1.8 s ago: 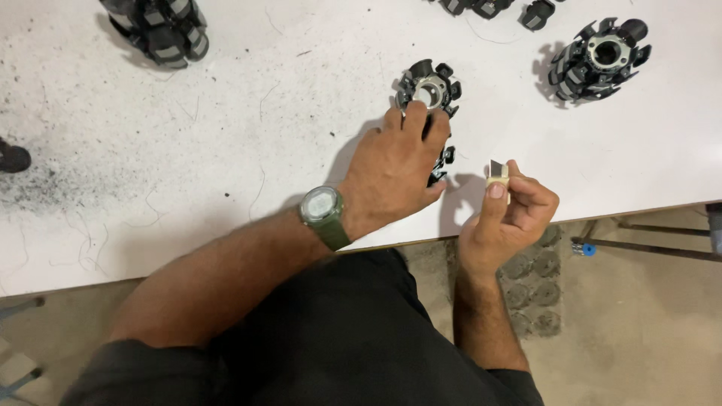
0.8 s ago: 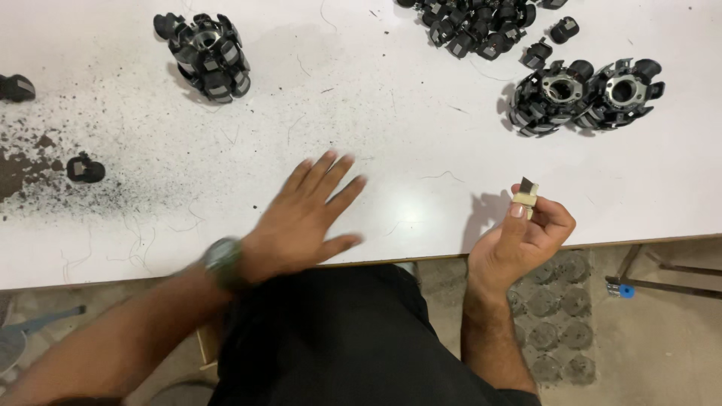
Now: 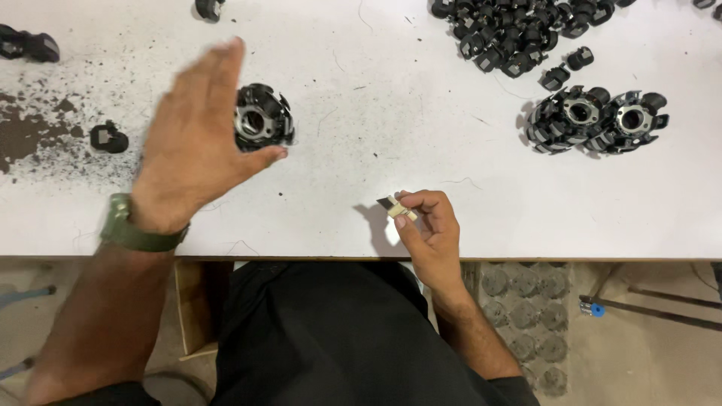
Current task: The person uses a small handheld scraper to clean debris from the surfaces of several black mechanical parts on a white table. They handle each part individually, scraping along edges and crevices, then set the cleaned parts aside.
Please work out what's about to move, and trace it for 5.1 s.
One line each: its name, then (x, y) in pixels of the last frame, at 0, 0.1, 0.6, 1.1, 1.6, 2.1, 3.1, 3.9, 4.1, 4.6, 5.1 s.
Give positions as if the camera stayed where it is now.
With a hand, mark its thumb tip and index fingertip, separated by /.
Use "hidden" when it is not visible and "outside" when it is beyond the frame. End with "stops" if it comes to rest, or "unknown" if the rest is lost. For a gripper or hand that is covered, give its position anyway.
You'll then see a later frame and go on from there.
small scraper blade with taped handle: (396, 209) (395, 208) (404, 217) (373, 226) (375, 229) (376, 226) (380, 228) (372, 225) (387, 226) (381, 222) (379, 220)
black stator with metal hub: (255, 118) (255, 118) (349, 219) stops
left hand: (278, 149)/(225, 42) (285, 154)/(244, 56) (368, 247)/(370, 155) (349, 224)/(347, 212) (348, 224)/(347, 212) (349, 220)/(344, 215) (358, 222)/(355, 212) (352, 220)/(351, 213) (343, 209)/(333, 196) (345, 212)/(337, 204) (336, 220)/(338, 216)
right hand: (398, 220)/(404, 204) (399, 219)/(406, 203) (403, 227)/(415, 212) (371, 234)/(376, 223) (368, 229)/(371, 218) (371, 227)/(373, 219) (374, 230)/(377, 220) (374, 227)/(372, 222) (381, 223)/(386, 214) (374, 223)/(377, 217) (374, 222)/(377, 213)

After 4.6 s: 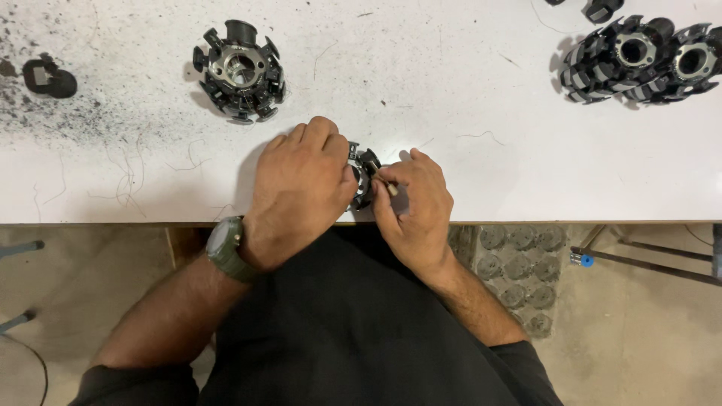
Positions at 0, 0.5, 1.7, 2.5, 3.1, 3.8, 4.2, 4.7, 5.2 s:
small scraper blade with taped handle: (386, 182) (384, 178) (365, 178) (470, 132) (365, 193) (368, 193) (370, 193) (359, 185) (375, 188)
black stator with metal hub: (349, 177) (349, 176) (349, 181) (465, 120) (460, 124) stops
black stator with metal hub: (238, 67) (238, 67) (238, 67) (309, 145) (335, 180) (338, 182) (338, 182) (339, 181) (331, 184)
left hand: (345, 169)/(336, 159) (334, 178)/(337, 174) (333, 185)/(335, 172) (330, 174)/(329, 74) (338, 185)/(331, 171) (345, 192)/(344, 180) (339, 184)/(336, 178) (343, 182)/(340, 175) (317, 163)/(308, 155)
right hand: (378, 181)/(382, 175) (378, 181)/(381, 171) (363, 184)/(362, 181) (466, 138)/(479, 133) (361, 196)/(366, 184) (364, 194)/(364, 182) (362, 194)/(368, 183) (363, 190)/(362, 184) (370, 186)/(373, 179)

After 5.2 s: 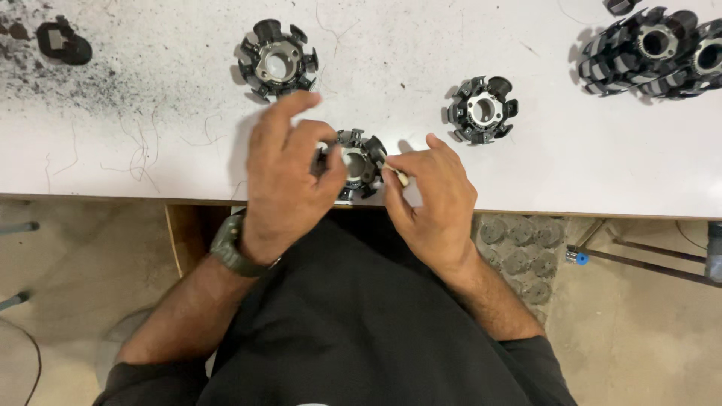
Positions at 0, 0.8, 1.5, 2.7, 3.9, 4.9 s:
small scraper blade with taped handle: (395, 173) (386, 169) (386, 169) (371, 174) (464, 141) (366, 167)
black stator with metal hub: (352, 166) (350, 167) (349, 167) (356, 170) (447, 143) (480, 117)
black stator with metal hub: (276, 63) (276, 63) (276, 63) (276, 63) (276, 63) (332, 144)
left hand: (337, 145)/(329, 136) (343, 160)/(344, 134) (353, 168)/(337, 148) (337, 158)/(340, 146) (310, 87)/outside (339, 161)/(329, 149)
right hand: (388, 171)/(393, 162) (377, 169)/(387, 162) (377, 171)/(383, 162) (365, 177)/(368, 168) (456, 141)/(468, 138) (360, 170)/(367, 157)

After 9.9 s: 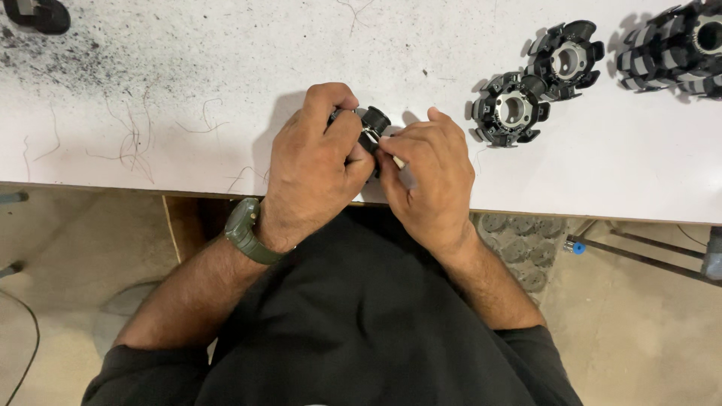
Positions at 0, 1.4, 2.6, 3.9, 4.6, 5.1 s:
small scraper blade with taped handle: (387, 150) (396, 146) (374, 144) (641, 196) (707, 185) outside
black stator with metal hub: (565, 60) (565, 60) (565, 60) (575, 154) (706, 92) (706, 92)
black stator with metal hub: (511, 109) (511, 109) (511, 109) (581, 150) outside outside
black stator with metal hub: (355, 142) (368, 145) (374, 153) (662, 147) outside outside
left hand: (352, 144)/(352, 135) (345, 141)/(351, 130) (341, 146)/(343, 127) (567, 186)/(652, 118) (516, 155)/(543, 94) outside
right hand: (381, 151)/(384, 141) (381, 145)/(391, 134) (374, 157)/(377, 146) (639, 206)/(652, 207) (699, 184)/outside outside

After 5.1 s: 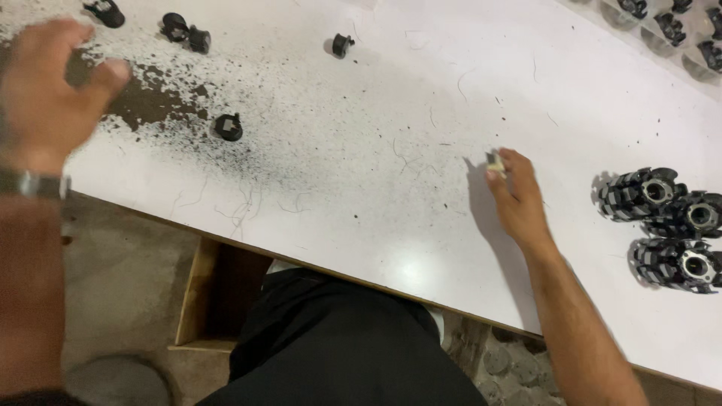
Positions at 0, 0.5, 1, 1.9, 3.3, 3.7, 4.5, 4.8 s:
small scraper blade with taped handle: (494, 164) (297, 291) (487, 259) (429, 244) (408, 282) stops
small black bobbin: (228, 126) (228, 126) (228, 126) (393, 252) (398, 260) stops
small black bobbin: (342, 45) (342, 45) (416, 144) (439, 181) stops
small black bobbin: (197, 39) (296, 101) (380, 153) (396, 179) stops
small black bobbin: (174, 27) (296, 92) (399, 147) (414, 172) stops
small black bobbin: (106, 12) (292, 78) (419, 122) (421, 155) stops
right hand: (486, 167)/(496, 145) (295, 304)/(300, 291) (479, 267)/(479, 262) (398, 277)/(417, 248) (401, 283)/(410, 278) stops

